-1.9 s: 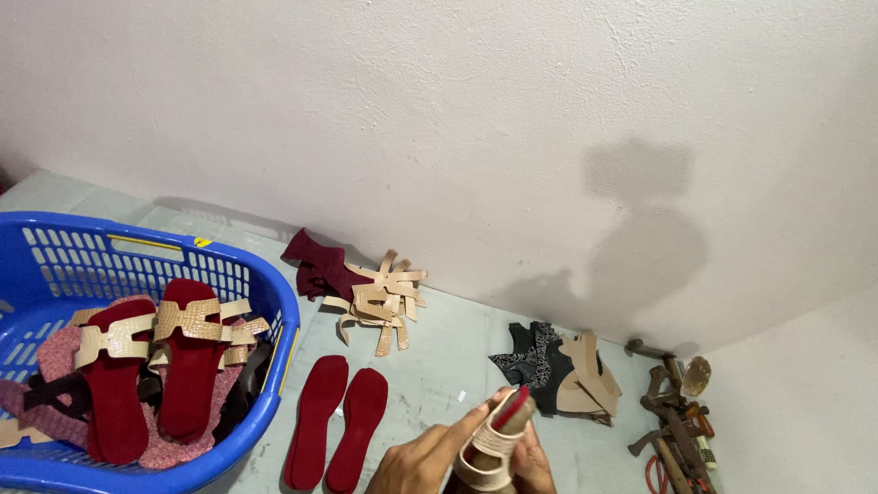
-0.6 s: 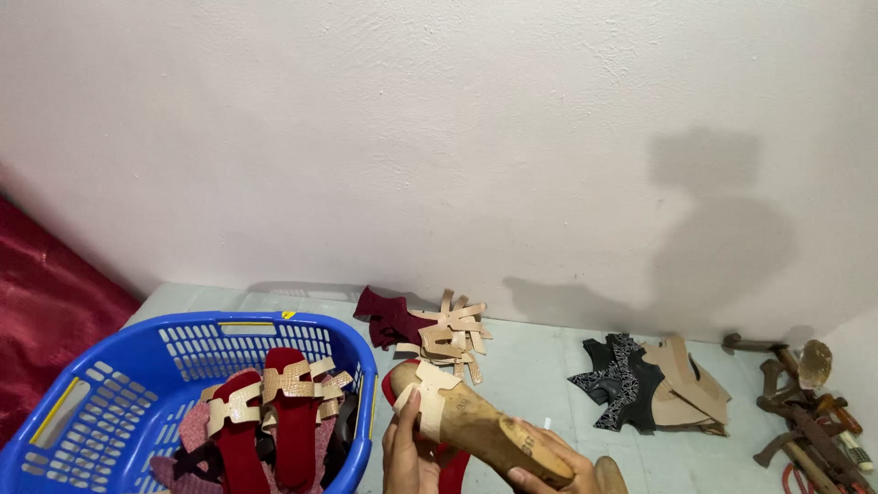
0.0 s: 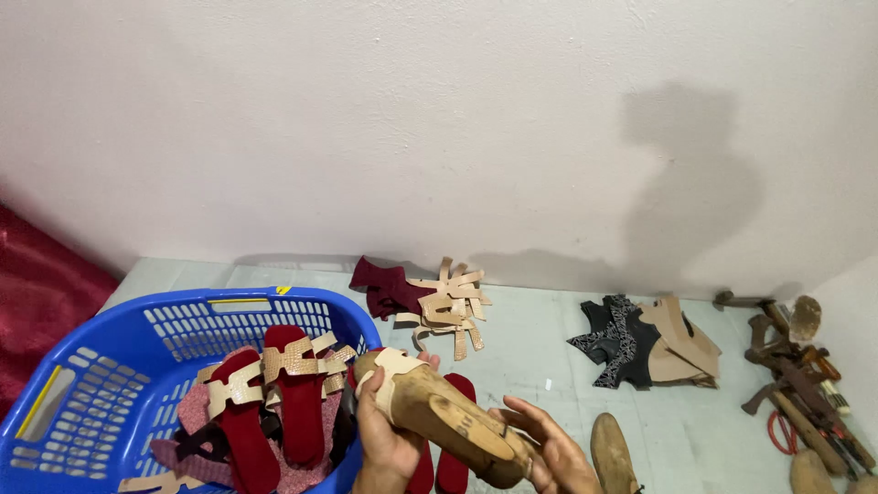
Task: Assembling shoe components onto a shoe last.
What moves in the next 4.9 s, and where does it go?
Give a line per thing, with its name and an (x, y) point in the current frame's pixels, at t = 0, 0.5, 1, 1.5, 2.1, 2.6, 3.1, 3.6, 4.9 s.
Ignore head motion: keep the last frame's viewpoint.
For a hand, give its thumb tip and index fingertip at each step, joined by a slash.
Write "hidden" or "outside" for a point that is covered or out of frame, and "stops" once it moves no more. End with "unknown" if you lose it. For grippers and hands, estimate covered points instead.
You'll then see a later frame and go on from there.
wooden shoe last: (446, 419) (421, 420) (392, 417) (430, 432) (521, 481) outside (652, 480) (629, 469) (634, 424)
red sandal with beige strap: (391, 384) (364, 389) (343, 386) (387, 403) (458, 411) (552, 455) (594, 449) (602, 433) (561, 437)
left hand: (380, 370)/(410, 353) (353, 374)/(394, 363) (336, 376)/(356, 350) (391, 397)/(401, 371) (447, 377)/(448, 361) (541, 415)/(540, 414) (582, 420)/(580, 422) (594, 407)/(588, 415) (566, 487)/(552, 479)
right hand: (525, 449)/(508, 403) (476, 443)/(480, 409) (509, 458)/(521, 414) (465, 465)/(475, 433) outside outside outside outside (569, 452)/(563, 438)

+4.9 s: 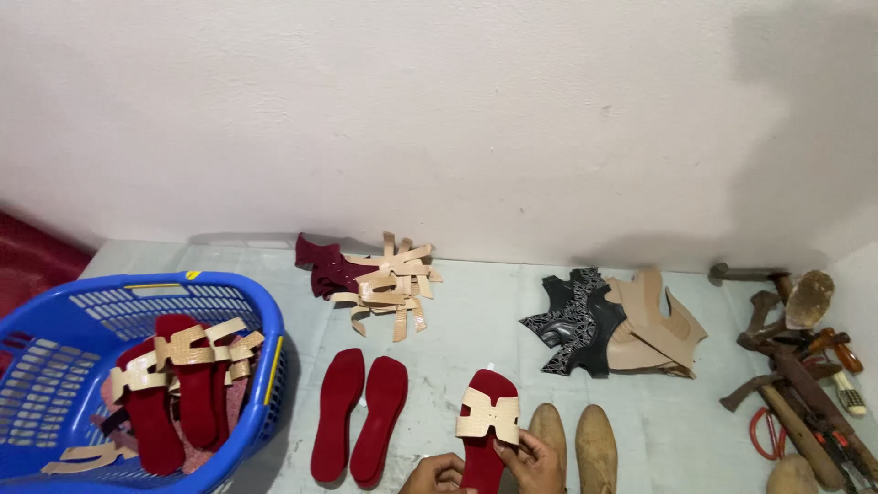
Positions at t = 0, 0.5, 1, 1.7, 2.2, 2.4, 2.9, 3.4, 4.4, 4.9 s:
red sandal with beige strap: (487, 432) (374, 414) (319, 387) (222, 353) (209, 349) (213, 343) (211, 343) (215, 351) stops
red insole: (336, 414) (336, 414) (336, 414) (336, 414) (336, 414) (336, 414) (336, 414) (336, 414) (353, 412) (364, 415)
left hand: (475, 487)/(470, 475) (368, 473)/(372, 456) (269, 453)/(271, 424) (200, 407)/(192, 365) (192, 387)/(196, 369) (202, 399)/(213, 366) (204, 413)/(203, 366) (230, 436)/(234, 403) (349, 488)/(348, 448) (344, 468)/(344, 437)

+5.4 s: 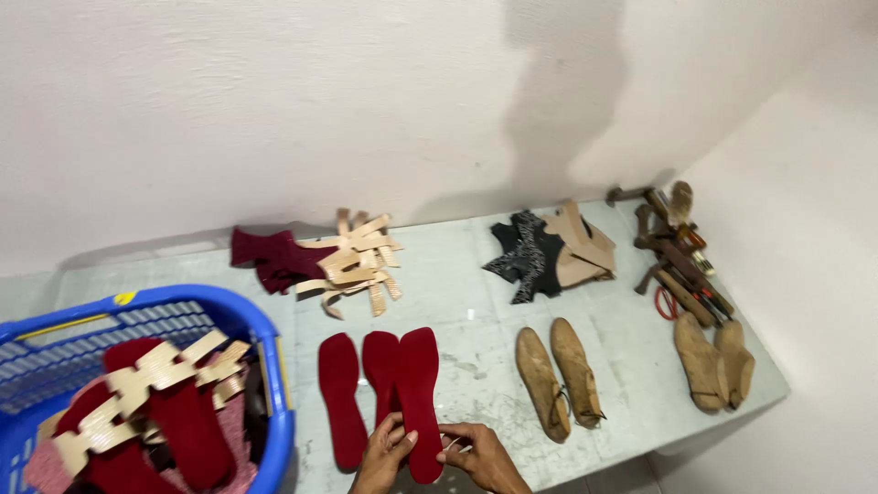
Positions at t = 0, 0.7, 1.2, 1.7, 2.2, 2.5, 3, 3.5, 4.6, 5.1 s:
red insole: (418, 402) (497, 396) (489, 379) (489, 363) (483, 356) (480, 359) (497, 292) (472, 303) (419, 254) (470, 310)
wooden shoe last: (542, 381) (542, 381) (535, 375) (537, 363) (529, 343) (518, 336) (507, 333) (509, 329) (464, 307) (463, 305)
left hand: (414, 430)/(417, 418) (506, 420)/(491, 394) (497, 404)/(484, 378) (498, 383)/(484, 356) (502, 382)/(478, 343) (489, 347)/(474, 331) (523, 354)/(471, 326) (535, 359)/(473, 324) (468, 315)/(428, 309) (439, 317)/(435, 302)
right hand: (438, 459)/(435, 432) (559, 414)/(555, 400) (537, 401)/(548, 375) (539, 378)/(553, 348) (537, 366)/(545, 325) (524, 361)/(535, 319) (514, 361)/(525, 319) (515, 359)/(527, 316) (513, 372)/(525, 338) (553, 374)/(543, 380)

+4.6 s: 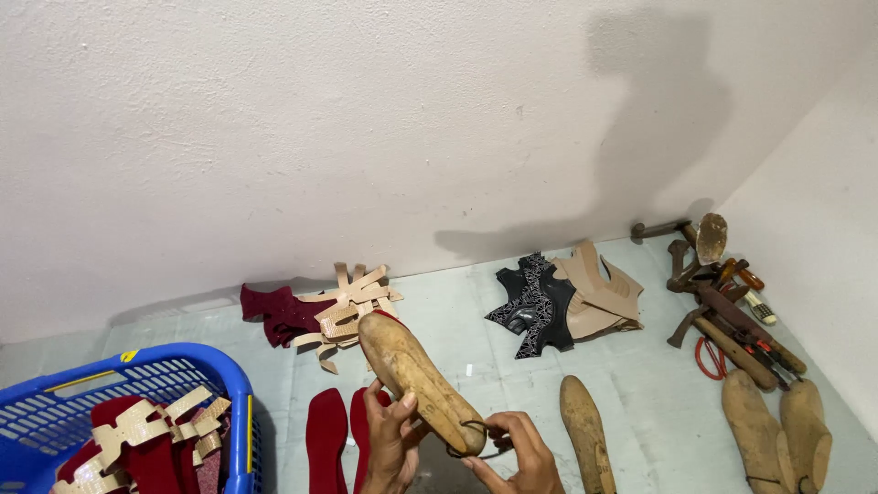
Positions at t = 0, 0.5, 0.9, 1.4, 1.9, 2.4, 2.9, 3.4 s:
red insole: (388, 317) (440, 378) (439, 378) (417, 355) (416, 334) (465, 388) (447, 387) (464, 400)
wooden shoe last: (417, 381) (408, 382) (418, 395) (414, 395) (423, 381) (418, 380) (410, 390) (441, 412)
left hand: (412, 394)/(387, 380) (375, 397)/(389, 374) (391, 418)/(390, 375) (445, 437)/(375, 379) (463, 416)/(382, 381) (448, 411)/(374, 384) (374, 402)/(386, 375) (415, 416)/(420, 400)
right hand: (466, 460)/(486, 418) (503, 470)/(496, 474) (471, 467)/(484, 407) (468, 457)/(485, 401) (467, 457)/(495, 399) (462, 459)/(494, 399) (499, 445)/(493, 421) (492, 418)/(488, 418)

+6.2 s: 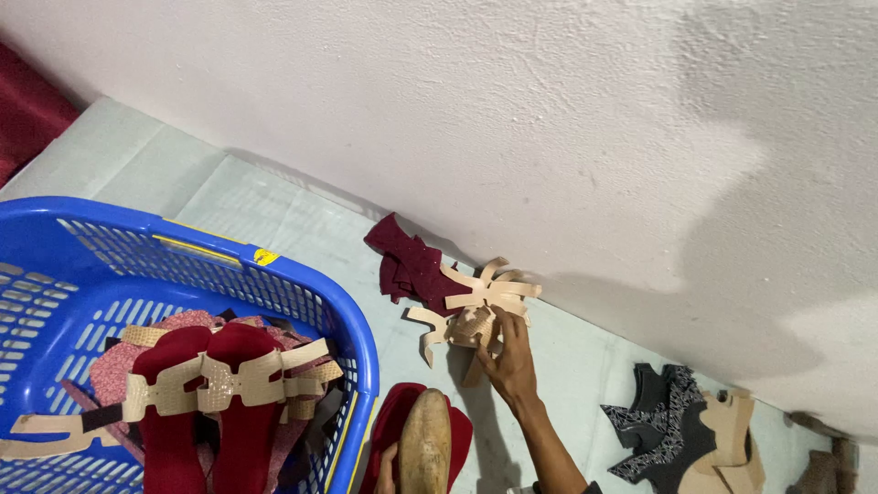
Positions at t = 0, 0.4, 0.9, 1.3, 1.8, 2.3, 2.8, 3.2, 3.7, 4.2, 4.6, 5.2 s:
beige H-shaped strap: (473, 329) outside outside outside outside outside outside outside outside outside hidden hidden
right hand: (478, 347)/(492, 308) (567, 449)/(584, 404) outside outside outside outside outside outside outside outside outside outside

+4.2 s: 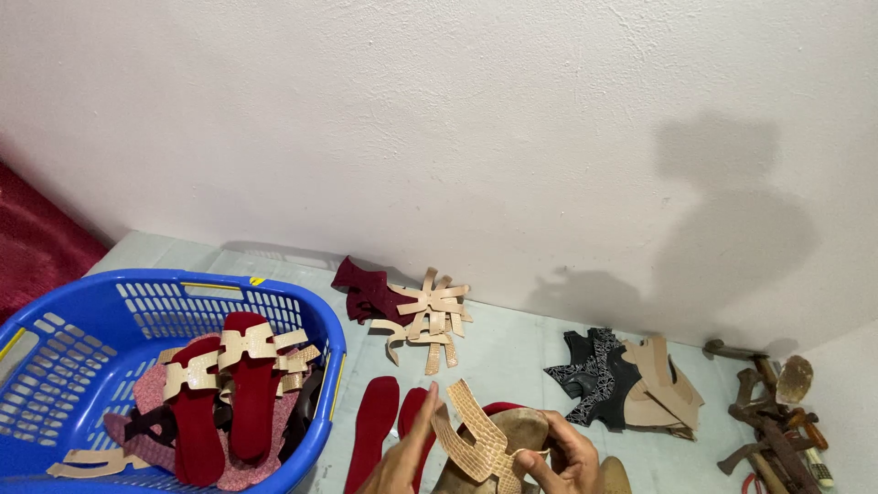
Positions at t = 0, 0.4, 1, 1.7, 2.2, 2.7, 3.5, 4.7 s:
red insole: (501, 408) (492, 446) outside (497, 486) (496, 445) (490, 457) (493, 472) (455, 429)
wooden shoe last: (494, 453) (494, 471) (489, 482) outside (492, 464) (486, 476) hidden (462, 454)
beige H-shaped strap: (480, 446) (457, 466) (447, 484) (455, 478) (459, 468) (541, 483) (447, 441) (478, 455)
left hand: (446, 470)/(425, 385) (447, 446)/(442, 405) (452, 470)/(445, 461) (465, 456)/(470, 449) (476, 480)/(482, 431) (471, 479)/(481, 446) outside (456, 457)/(447, 432)
right hand: (519, 448)/(521, 418) (506, 481)/(508, 440) (505, 493)/(497, 479) (509, 490)/(508, 466) (506, 475)/(507, 432) (527, 467)/(550, 402) outside (475, 474)/(521, 397)

